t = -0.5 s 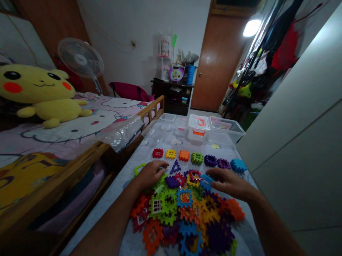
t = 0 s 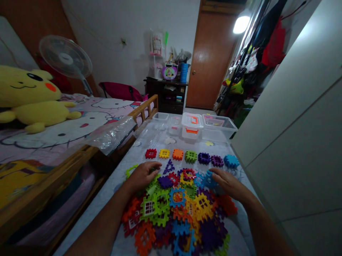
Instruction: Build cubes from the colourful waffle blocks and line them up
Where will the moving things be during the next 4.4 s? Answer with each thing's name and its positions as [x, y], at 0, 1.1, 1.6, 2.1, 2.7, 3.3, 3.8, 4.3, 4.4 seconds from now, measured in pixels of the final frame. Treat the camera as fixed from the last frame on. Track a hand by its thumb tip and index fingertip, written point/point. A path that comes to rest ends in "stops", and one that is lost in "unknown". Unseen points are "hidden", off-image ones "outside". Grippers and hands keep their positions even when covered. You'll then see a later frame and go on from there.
blue waffle block with white window: [211, 178] [209, 177] [208, 177] [208, 177] [235, 157] [232, 159] [231, 159] [234, 159] [234, 159]
right hand: [213, 174]/[206, 174] [210, 185]/[203, 167] [209, 186]/[202, 168] [210, 185]/[203, 166] [238, 163]/[232, 149] [234, 167]/[228, 149] [235, 166]/[227, 149] [208, 181]/[204, 172] [202, 182]/[200, 174]

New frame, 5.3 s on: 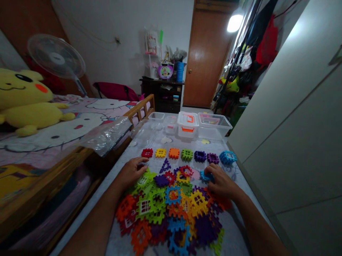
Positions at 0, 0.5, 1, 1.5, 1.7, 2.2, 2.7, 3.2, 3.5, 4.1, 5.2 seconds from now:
red square-frame waffle block: [185, 171] [187, 170] [195, 172] [193, 175] [194, 175] [193, 175] [193, 176] [192, 176] [187, 179] [184, 176] [167, 166]
red waffle block: [169, 177] [169, 177] [169, 177] [170, 178] [171, 178] [172, 175] [172, 193] [172, 193] [171, 191] [181, 178] [166, 167]
left hand: [148, 167]/[150, 162] [149, 167]/[150, 162] [156, 171]/[160, 169] [170, 177]/[173, 176] [171, 178]/[175, 174] [167, 173]/[171, 174] [168, 202]/[168, 195] [170, 204]/[181, 185] [167, 199]/[179, 183] [182, 185]/[190, 171] [165, 173]/[172, 160]
right hand: [212, 183]/[206, 178] [191, 178]/[185, 174] [195, 179]/[194, 179] [196, 182]/[191, 167] [197, 183]/[190, 168] [196, 183]/[190, 168] [195, 183]/[189, 169] [192, 184]/[189, 168] [189, 186]/[186, 172] [188, 184]/[187, 171] [195, 175]/[197, 163]

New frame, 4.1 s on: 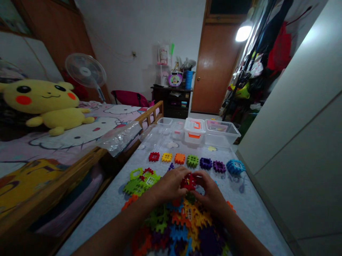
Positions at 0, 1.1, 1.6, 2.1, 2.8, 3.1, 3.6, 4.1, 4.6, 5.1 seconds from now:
red square-frame waffle block: [188, 182] [172, 170] [155, 155] stops
red waffle block: [185, 183] [171, 172] [155, 157] [155, 157] hidden hidden hidden hidden hidden hidden
left hand: [186, 191]/[194, 177] [170, 177]/[177, 165] [154, 161]/[157, 154] [153, 162]/[157, 156] [148, 164]/[154, 156] [135, 178]/[140, 168] [135, 174]/[140, 172] [140, 166]/[145, 163] [144, 175]/[150, 168] [148, 188]/[157, 173]
right hand: [192, 191]/[192, 177] [200, 182]/[202, 169] [202, 182]/[201, 171] [202, 183]/[201, 172] [203, 183]/[200, 179] [204, 184]/[201, 180] stops

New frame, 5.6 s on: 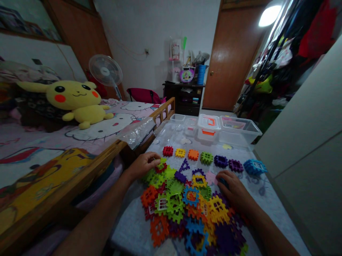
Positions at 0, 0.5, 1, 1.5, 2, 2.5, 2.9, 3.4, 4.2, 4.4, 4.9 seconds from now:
green waffle block with white window: [160, 166] [159, 162] [160, 162] [159, 162] [159, 162] [158, 157] [157, 153] [157, 153] hidden hidden hidden
left hand: [160, 161]/[160, 163] [162, 154]/[159, 159] [155, 168]/[165, 157] [154, 168]/[165, 159] [153, 163]/[166, 161] unknown

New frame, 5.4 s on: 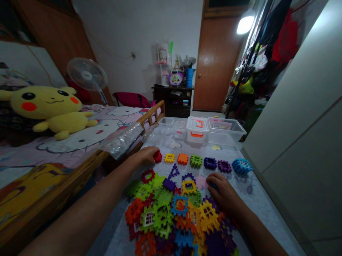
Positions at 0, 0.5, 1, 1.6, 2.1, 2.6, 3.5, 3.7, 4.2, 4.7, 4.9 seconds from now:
red waffle block with round hole: [148, 176] [148, 176] [148, 176] [149, 176] [151, 170] [152, 174] [151, 163] [154, 155] stops
left hand: [153, 163]/[158, 157] [154, 163]/[158, 157] [153, 164]/[160, 153] [149, 182]/[149, 178] [149, 167]/[152, 168] [148, 169]/[153, 165] [150, 170]/[155, 161] [152, 161]/[155, 153] [153, 159]/[157, 153] [153, 160]/[156, 153] [151, 172]/[154, 166]

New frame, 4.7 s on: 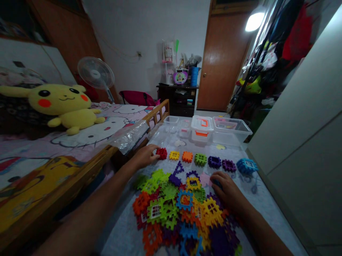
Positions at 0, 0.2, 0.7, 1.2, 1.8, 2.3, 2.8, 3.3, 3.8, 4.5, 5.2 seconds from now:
solid purple waffle block: [175, 180] [175, 180] [175, 181] [191, 179] [211, 177] stops
purple open waffle block: [192, 175] [192, 175] [192, 175] [192, 175] [192, 175] [192, 175] [192, 175] [205, 169] [214, 178] stops
left hand: [159, 156]/[161, 151] [157, 168]/[159, 162] [168, 186]/[175, 178] [178, 175]/[182, 175] [190, 177]/[194, 173] [155, 169]/[156, 167] [160, 169]/[160, 169] [157, 166]/[158, 166] stops
right hand: [214, 184]/[209, 182] [216, 181]/[212, 179] [220, 179]/[215, 179] [214, 180]/[211, 177] [211, 185]/[209, 171] [212, 183]/[208, 176] [201, 181]/[189, 173] [211, 177]/[203, 167] [215, 171]/[214, 178] [209, 186]/[210, 171] [210, 185]/[212, 176]

